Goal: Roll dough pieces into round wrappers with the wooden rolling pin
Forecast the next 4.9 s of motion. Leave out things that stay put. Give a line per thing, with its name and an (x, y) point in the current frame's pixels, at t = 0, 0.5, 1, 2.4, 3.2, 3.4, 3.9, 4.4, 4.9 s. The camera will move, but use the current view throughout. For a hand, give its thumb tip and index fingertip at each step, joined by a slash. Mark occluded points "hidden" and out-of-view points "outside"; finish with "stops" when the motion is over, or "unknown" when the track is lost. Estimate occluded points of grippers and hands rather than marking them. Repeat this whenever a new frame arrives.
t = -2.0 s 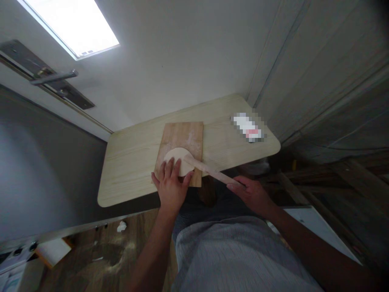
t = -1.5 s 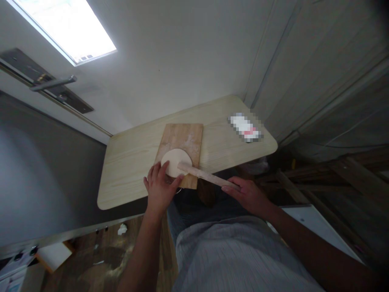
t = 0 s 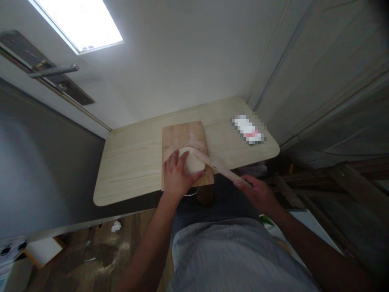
wooden rolling pin: (221, 170) (216, 177) (214, 178) (220, 170) (222, 163) (222, 163) (219, 160) (222, 164) (222, 160)
left hand: (199, 172)/(187, 154) (187, 175)/(183, 153) (191, 153)/(186, 146) (198, 146)/(199, 137) (201, 132)/(201, 130) (201, 131)/(200, 132) (195, 172)/(181, 149) (197, 168)/(185, 151) (201, 166)/(191, 144)
right hand: (235, 182)/(235, 186) (232, 189)/(232, 191) (231, 191)/(231, 193) (235, 174)/(237, 178) (241, 168)/(241, 173) (235, 173)/(236, 174) (232, 175)/(234, 178) stops

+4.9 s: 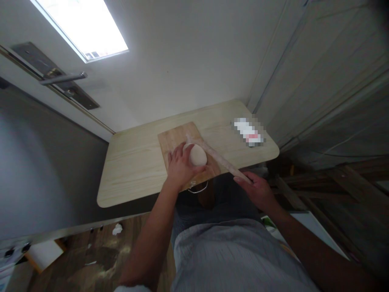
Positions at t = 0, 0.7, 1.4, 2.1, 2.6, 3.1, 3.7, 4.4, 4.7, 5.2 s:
wooden rolling pin: (222, 161) (219, 173) (218, 173) (221, 165) (221, 167) (221, 170) (220, 175) (217, 170) (218, 169) (220, 164)
flat round dough wrapper: (193, 157) (190, 164) (188, 167) stops
left hand: (203, 168)/(193, 146) (195, 181)/(194, 152) (198, 144)/(199, 138) (199, 138)/(200, 136) (200, 140)/(201, 138) (199, 146)/(200, 143) (196, 161)/(195, 152) (195, 142)/(193, 137) (197, 142)/(196, 135) (199, 137)/(198, 134)
right hand: (235, 178)/(235, 180) (232, 185)/(233, 186) (232, 182)/(234, 181) (238, 168)/(240, 173) (238, 170)/(239, 174) (237, 175)/(239, 176) (236, 182)/(240, 178) (233, 181)/(231, 176) (233, 178)/(234, 175) (235, 170)/(236, 169)

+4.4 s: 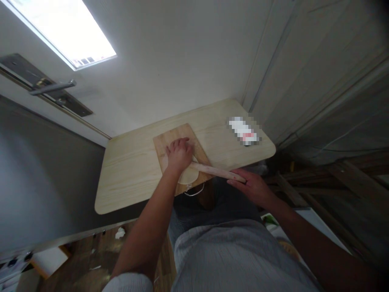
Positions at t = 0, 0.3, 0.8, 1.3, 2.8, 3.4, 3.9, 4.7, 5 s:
wooden rolling pin: (213, 171) (215, 170) (216, 165) (216, 162) (217, 166) (219, 163) (220, 160) (218, 166) (217, 168)
left hand: (191, 144)/(188, 139) (192, 144)/(191, 136) (194, 138)/(194, 136) (195, 134)/(194, 133) (193, 136)/(193, 135) (193, 135)/(194, 133) (194, 134)/(195, 131) (195, 137)/(196, 134) (195, 140)/(195, 137)
right hand: (229, 182)/(228, 177) (229, 179)/(231, 175) (231, 171)/(233, 169) (231, 165)/(232, 166) (236, 170)/(237, 170) (233, 170)/(233, 167) (234, 165)/(234, 166) (233, 174)/(234, 169) (234, 177)/(233, 172)

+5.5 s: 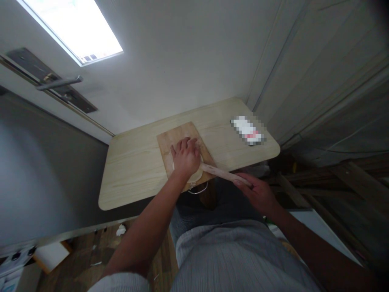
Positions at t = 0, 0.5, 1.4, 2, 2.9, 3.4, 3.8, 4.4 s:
wooden rolling pin: (219, 173) (215, 180) (218, 176) (224, 166) (221, 170) (217, 179) (217, 179) (229, 170)
left hand: (197, 148)/(197, 140) (191, 165)/(188, 152) (195, 158)/(193, 145) (201, 143)/(199, 133) (200, 151)/(197, 142) (195, 172)/(186, 157) (196, 180)/(180, 164) (188, 179)/(178, 155)
right hand: (236, 183)/(233, 177) (232, 189)/(231, 185) (235, 177)/(236, 176) (241, 171)/(241, 170) (237, 176)/(237, 174) (235, 184)/(236, 181) (236, 186)/(236, 185) (244, 180)/(243, 182)

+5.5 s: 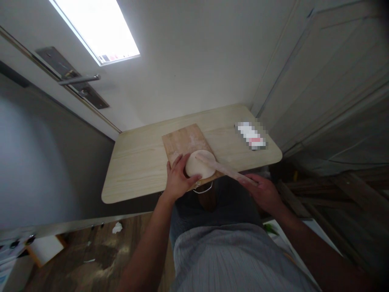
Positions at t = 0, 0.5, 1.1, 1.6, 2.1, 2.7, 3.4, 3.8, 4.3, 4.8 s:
wooden rolling pin: (226, 170) (229, 166) (229, 166) (226, 170) (222, 173) (222, 173) (223, 168) (218, 171) (220, 168) (222, 164)
flat round dough wrapper: (201, 165) (202, 164) (191, 165) (187, 165) stops
left hand: (199, 176)/(190, 156) (212, 178)/(198, 153) (202, 170)/(189, 154) (202, 168)/(187, 156) (192, 158)/(186, 152) (202, 142)/(200, 139) (204, 134)/(202, 136) (198, 138)/(197, 138) (202, 136)/(201, 137) (205, 132)/(203, 131)
right hand: (240, 179)/(239, 182) (244, 175)/(243, 180) (244, 176)/(244, 180) (240, 178)/(239, 182) (236, 182)/(235, 183) (237, 179)/(238, 181) (238, 174)/(238, 177) (231, 178)/(231, 179) (234, 175)/(233, 176) (236, 167)/(238, 171)

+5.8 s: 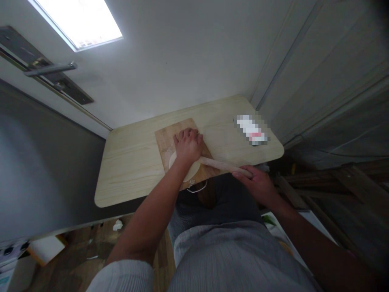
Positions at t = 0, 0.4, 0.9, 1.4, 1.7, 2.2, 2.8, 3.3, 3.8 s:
wooden rolling pin: (219, 165) (218, 170) (216, 177) (214, 180) (212, 182) (211, 186) (224, 174) (223, 173) (219, 169)
left hand: (201, 136)/(198, 133) (199, 144)/(197, 138) (195, 156)/(193, 145) (191, 166)/(186, 151) (189, 171)/(186, 156) (186, 183)/(184, 167) (189, 185)/(176, 171) (177, 184)/(177, 176) (181, 179)/(174, 169)
right hand: (234, 173)/(236, 174) (233, 180)/(234, 178) (230, 186)/(232, 183) (229, 191)/(231, 188) (229, 194)/(230, 191) (229, 198)/(230, 194) (238, 189)/(237, 185) (235, 186)/(234, 183) (230, 182)/(230, 179)

